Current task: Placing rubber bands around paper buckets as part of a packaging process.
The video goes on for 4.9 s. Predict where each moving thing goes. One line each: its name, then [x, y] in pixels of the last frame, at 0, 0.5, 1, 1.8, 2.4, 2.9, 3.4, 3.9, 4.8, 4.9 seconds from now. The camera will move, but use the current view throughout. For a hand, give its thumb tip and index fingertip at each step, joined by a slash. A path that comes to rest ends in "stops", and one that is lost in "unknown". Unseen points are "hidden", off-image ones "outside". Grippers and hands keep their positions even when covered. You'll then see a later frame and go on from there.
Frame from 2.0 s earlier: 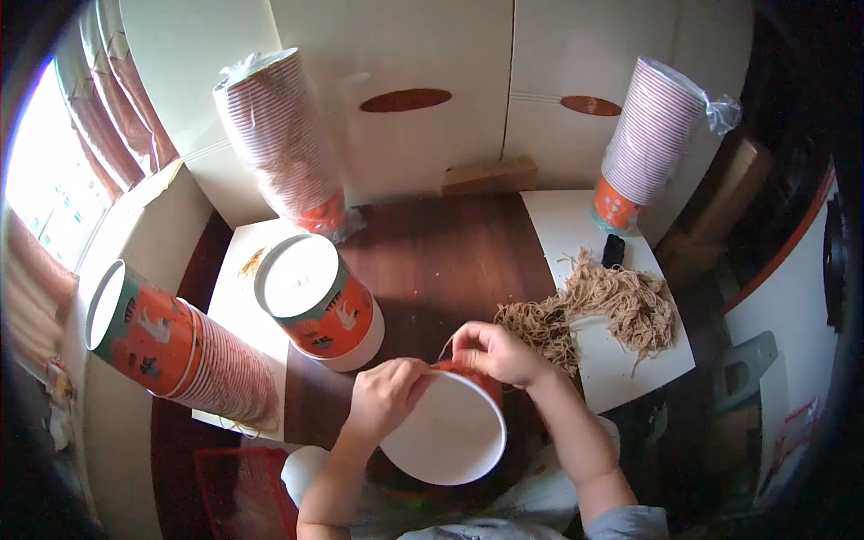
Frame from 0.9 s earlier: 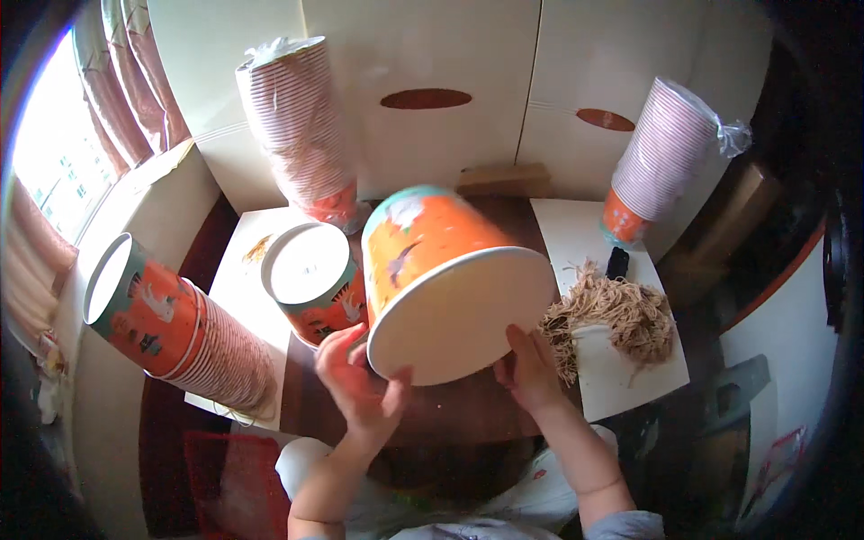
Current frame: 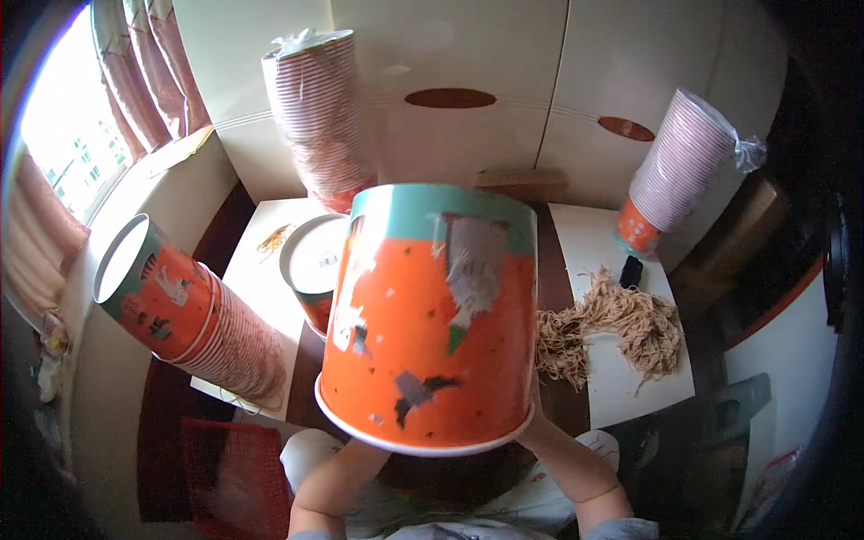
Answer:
orange Halloween paper bucket: [432, 319] [438, 269] [420, 287] [492, 292] [499, 302] [465, 277] [493, 324] [494, 316] [356, 398] [360, 403]
left hand: [408, 360]/[405, 334] [393, 344]/[393, 327] [371, 350]/[381, 326] [435, 368]/[447, 351] [447, 377]/[458, 360] [406, 367]/[395, 351] [422, 358]/[416, 360] [477, 397]/[478, 371] [398, 391]/[415, 360] [401, 389]/[418, 357]
right hand: [473, 376]/[473, 348] [482, 369]/[477, 354] [476, 385]/[482, 363] [487, 428]/[510, 413] [502, 420]/[527, 409] [531, 378]/[535, 349] [559, 367]/[571, 387] [520, 396]/[534, 407] [464, 417]/[459, 399] [467, 417]/[461, 400]

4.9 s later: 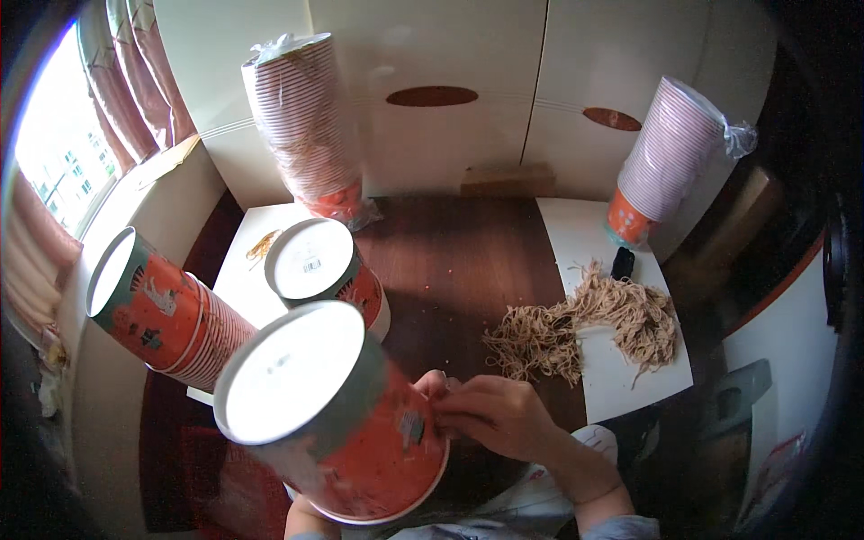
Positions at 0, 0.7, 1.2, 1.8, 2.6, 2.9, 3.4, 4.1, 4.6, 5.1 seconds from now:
orange Halloween paper bucket: [337, 412] [401, 283] [464, 364] [466, 380] [470, 379] [470, 379] [469, 378] [470, 398] [461, 397] [461, 397]
piece of tan twine: hidden hidden [483, 350] [469, 384] [425, 372] [418, 376] [414, 375] [432, 396] [431, 397] [426, 402]
left hand: [382, 394]/[398, 361] [390, 349]/[387, 322] [409, 376]/[400, 336] [434, 398]/[440, 388] [400, 371]/[400, 365] [396, 367]/[400, 360] [399, 384]/[401, 373] [374, 398]/[375, 406] [422, 402]/[422, 400] [414, 399]/[417, 399]
right hand: [451, 421]/[444, 404] [500, 332]/[496, 322] [503, 346]/[489, 340] [470, 361]/[461, 363] [424, 372]/[427, 369] [423, 378]/[425, 374] [422, 377]/[424, 373] [446, 379]/[452, 371] [433, 380]/[443, 372] [438, 405]/[445, 403]

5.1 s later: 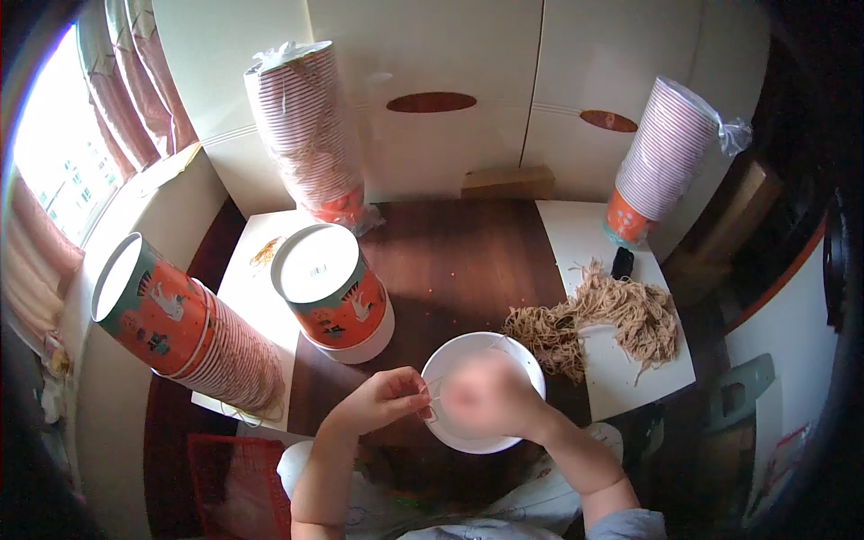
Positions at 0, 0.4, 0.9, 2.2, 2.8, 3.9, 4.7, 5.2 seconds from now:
piece of tan twine: [439, 400] [430, 406] [475, 364] [475, 366] [450, 394] [433, 391] stops
left hand: [427, 397]/[429, 397] [426, 410]/[420, 401] [422, 404]/[420, 388] [421, 408]/[426, 397] [416, 394]/[422, 394] [412, 379]/[414, 380] [418, 392]/[418, 374] [425, 393]/[422, 388]
right hand: [450, 403]/[457, 400] [428, 422]/[431, 403] [431, 407]/[429, 392] [431, 400]/[441, 385] [428, 399]/[433, 389] [437, 390]/[439, 384] stops

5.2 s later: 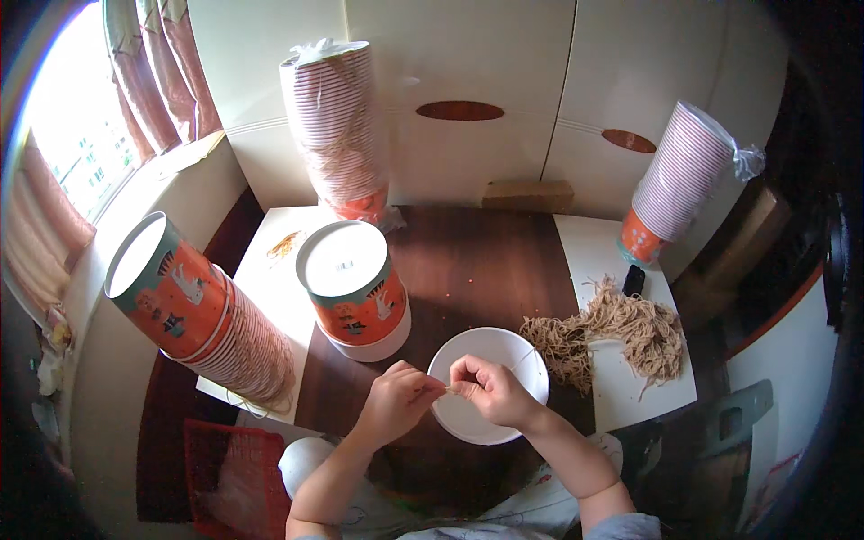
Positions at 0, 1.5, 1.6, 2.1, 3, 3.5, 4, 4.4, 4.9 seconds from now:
orange Halloween paper bucket: [487, 385] [488, 387] [490, 388] [497, 388] [499, 408] [499, 408] [499, 408] [499, 408] [483, 407]
piece of tan twine: [452, 389] [453, 383] [457, 384] [459, 395] [597, 390] [547, 376] [482, 411] [480, 419] [474, 414]
left hand: [440, 393]/[437, 389] [426, 404]/[427, 395] [426, 405]/[428, 397] [432, 408]/[443, 398] [516, 413]/[517, 383] [449, 358]/[450, 349] [451, 368]/[457, 357] [444, 363]/[449, 353] [437, 364]/[441, 350]
right hand: [452, 385]/[454, 384] [470, 375]/[459, 397] [475, 376]/[463, 399] [480, 398]/[474, 410] [609, 349]/[567, 349] [578, 385]/[567, 382] [465, 374]/[464, 341] [465, 385]/[454, 348] [465, 360]/[468, 360]

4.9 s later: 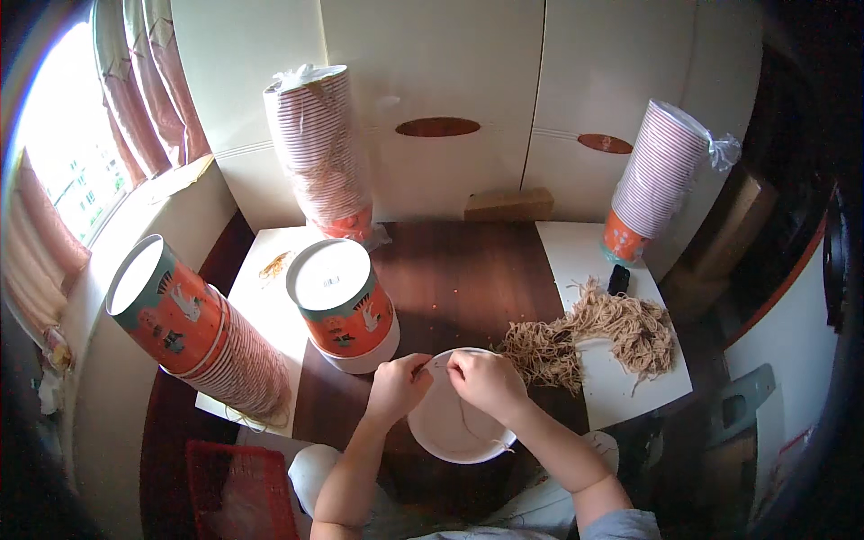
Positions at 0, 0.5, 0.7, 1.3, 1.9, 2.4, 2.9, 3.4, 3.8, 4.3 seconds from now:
orange Halloween paper bucket: [464, 405] [465, 405] [466, 405] [463, 407] [461, 410] [476, 390] [476, 395] [474, 400] [466, 390] [459, 384]
piece of tan twine: [464, 417] [464, 418] [464, 418] [461, 418] [459, 417] [453, 354] [439, 375] [413, 393] [385, 418] [429, 389]
left hand: [426, 371]/[429, 358] [427, 374]/[431, 360] [427, 373]/[431, 360] [419, 371]/[425, 363] [419, 370]/[421, 365] [399, 385]/[403, 386] [376, 411]/[377, 416] [343, 362]/[344, 367] [296, 380]/[299, 378] [422, 383]/[422, 385]
right hand: [452, 366]/[455, 366] [450, 368]/[454, 368] [448, 367]/[451, 367] [441, 366]/[445, 368] [437, 376]/[438, 370] [480, 367]/[483, 355] [457, 368]/[456, 363] [435, 404]/[436, 387] [437, 444]/[437, 421] [450, 384]/[436, 383]

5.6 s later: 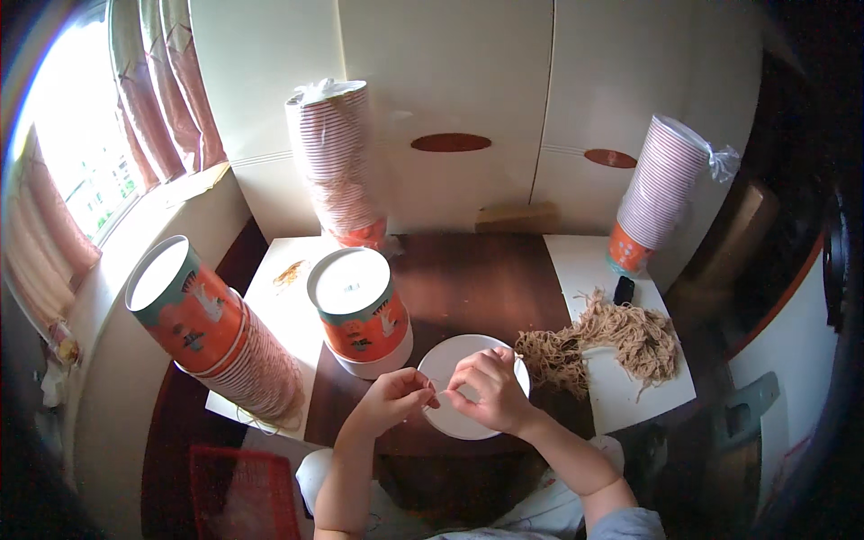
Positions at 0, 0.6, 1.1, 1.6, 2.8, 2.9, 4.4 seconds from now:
piece of tan twine: [443, 391] [458, 386] [477, 380] [437, 402] [437, 399] [437, 399] [429, 398]
left hand: [428, 388]/[432, 390] [422, 396]/[417, 396] [422, 392]/[417, 390] [413, 397]/[409, 393] [418, 408]/[421, 394] [419, 407]/[422, 395] [418, 395]/[423, 396]
right hand: [449, 395]/[456, 391] [426, 428]/[431, 422] [428, 407]/[433, 403] [432, 404]/[438, 398] [431, 400]/[438, 390] [431, 400]/[438, 390] [428, 403]/[432, 395]

